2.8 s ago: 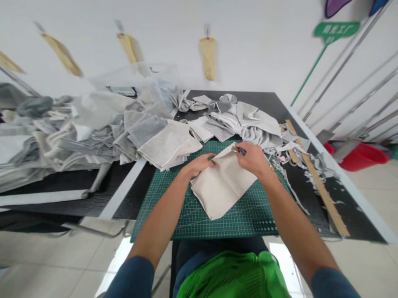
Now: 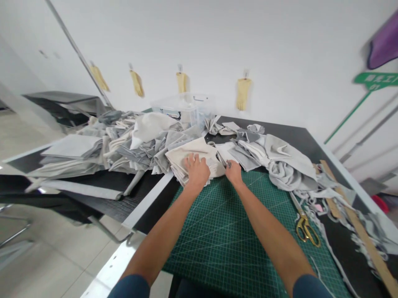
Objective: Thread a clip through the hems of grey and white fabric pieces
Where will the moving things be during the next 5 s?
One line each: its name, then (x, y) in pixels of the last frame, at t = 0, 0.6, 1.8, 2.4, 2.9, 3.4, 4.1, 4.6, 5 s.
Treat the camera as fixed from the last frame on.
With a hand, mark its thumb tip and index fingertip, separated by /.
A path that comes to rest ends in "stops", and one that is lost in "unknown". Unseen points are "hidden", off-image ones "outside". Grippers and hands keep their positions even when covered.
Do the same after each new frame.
grey fabric piece: (244, 159) (246, 158) (252, 209) (249, 199) (254, 198) (256, 196) (261, 208) stops
small black thread snips: (227, 164) (247, 169) (257, 196) (268, 193) (285, 193) (277, 194) (263, 196) (267, 195) (266, 196)
left hand: (205, 166)/(207, 161) (237, 177)/(239, 176) (250, 195)/(248, 191) (239, 190)/(242, 183) (234, 193)/(237, 177) (236, 190)/(243, 187) (245, 196)/(240, 199) (245, 194)/(253, 193) (251, 197)/(250, 196)
right hand: (228, 166)/(226, 164) (247, 171)/(248, 170) (248, 195)/(247, 195) (261, 194)/(260, 196) (286, 199)/(287, 191) (262, 202)/(254, 196) (252, 193)/(249, 194) (254, 192)/(255, 193) (254, 193)/(253, 195)

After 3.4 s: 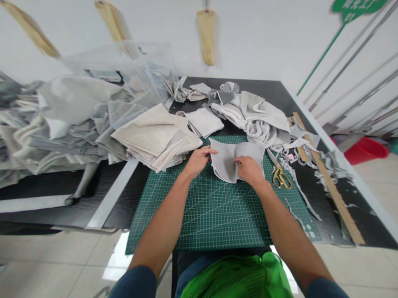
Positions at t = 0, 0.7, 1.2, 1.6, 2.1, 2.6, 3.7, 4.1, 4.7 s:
grey fabric piece: (234, 161) (239, 172) (237, 173) (236, 173) (235, 172) (234, 174) stops
small black thread snips: (254, 155) (240, 160) (244, 158) (243, 159) (238, 159) (235, 163) stops
left hand: (212, 160)/(218, 155) (221, 164)/(216, 168) (221, 163)/(230, 160) (228, 164)/(226, 163) (224, 159)/(224, 160) (225, 160)/(226, 162) (226, 163)/(228, 165) stops
right hand: (240, 165)/(232, 161) (228, 160)/(226, 161) (230, 158)/(231, 159) (230, 159)/(230, 161) (233, 161)/(230, 156) (232, 165)/(227, 159) stops

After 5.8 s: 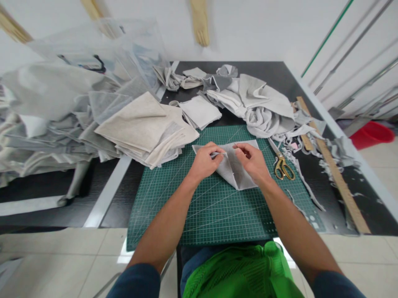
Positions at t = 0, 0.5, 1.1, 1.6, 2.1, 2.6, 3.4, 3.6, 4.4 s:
grey fabric piece: (233, 168) (238, 170) (236, 167) (239, 162) (239, 162) (239, 163) (240, 164) (240, 164) (233, 158)
small black thread snips: (245, 152) (242, 154) (248, 152) (237, 156) (235, 155) (233, 155) (235, 155) (236, 154) (241, 156)
left hand: (222, 156)/(226, 156) (223, 159)/(224, 148) (227, 155)/(226, 156) (222, 148)/(222, 150) (226, 152)/(227, 152) (226, 153)/(229, 153) (227, 153)/(228, 152) (226, 152)/(227, 153) (211, 147)/(213, 144)
right hand: (235, 150)/(232, 149) (228, 155)/(228, 152) (235, 149)/(234, 150) (229, 155)/(226, 149) (228, 155)/(224, 149) (228, 155)/(223, 151) (228, 155)/(223, 154) (231, 152)/(226, 153) (228, 160)/(229, 155)

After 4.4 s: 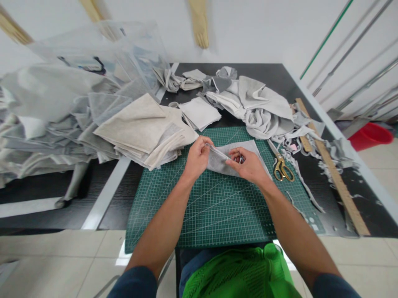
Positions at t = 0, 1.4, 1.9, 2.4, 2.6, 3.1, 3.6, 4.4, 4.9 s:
grey fabric piece: (232, 160) (220, 159) (217, 166) (216, 168) (217, 168) (217, 168) (216, 169) stops
small black thread snips: (240, 157) (243, 157) (243, 156) (243, 155) (243, 155) (246, 151) (244, 155) (234, 157) (234, 157)
left hand: (210, 148)/(213, 146) (213, 157)/(218, 158) (224, 156)/(228, 152) (228, 158)/(220, 154) (228, 161)/(222, 156) (227, 159)/(227, 155) (226, 161)/(229, 155) (223, 154)/(217, 145) (225, 156)/(218, 147)
right hand: (227, 162)/(228, 157) (233, 164)/(233, 156) (230, 157)/(231, 160) (230, 156)/(231, 161) (230, 155)/(232, 162) (238, 147)/(239, 159) (236, 150)/(236, 156) (228, 160)/(226, 153) (228, 158)/(225, 153)

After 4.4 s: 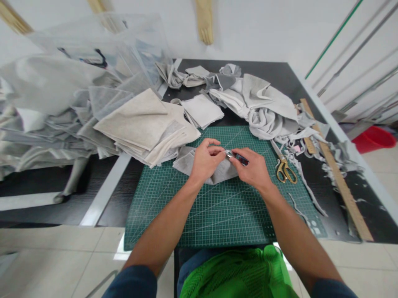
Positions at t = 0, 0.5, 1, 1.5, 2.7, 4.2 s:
left hand: (227, 153)/(220, 145) (229, 155)/(221, 146) (229, 155)/(220, 145) (229, 155)/(219, 145) (231, 156)/(232, 155) (231, 155)/(233, 156)

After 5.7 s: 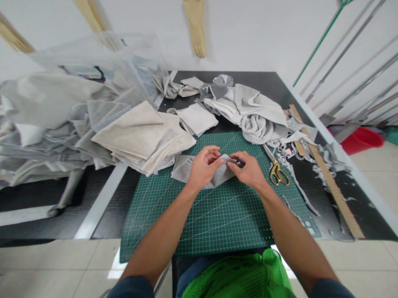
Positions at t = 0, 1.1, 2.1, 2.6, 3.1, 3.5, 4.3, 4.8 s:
grey fabric piece: (215, 171) (220, 178) (223, 166) (227, 163) (220, 151) (217, 153) (220, 164) (216, 163)
small black thread snips: (237, 161) (260, 149) (233, 162) (231, 163) (246, 160) (244, 156) (241, 163) (232, 158)
left hand: (225, 161)/(219, 150) (211, 161)/(210, 158) (203, 172)/(214, 159) (210, 167)/(213, 165) (201, 151)/(202, 156) (201, 160)/(202, 157) (201, 169)/(198, 158) (197, 167)/(202, 157)
right hand: (228, 165)/(228, 160) (254, 146)/(252, 142) (238, 169)/(228, 164) (223, 175)/(223, 158) (245, 149)/(236, 156) (239, 155)/(237, 156) (238, 165)/(241, 157) (233, 162)/(229, 160)

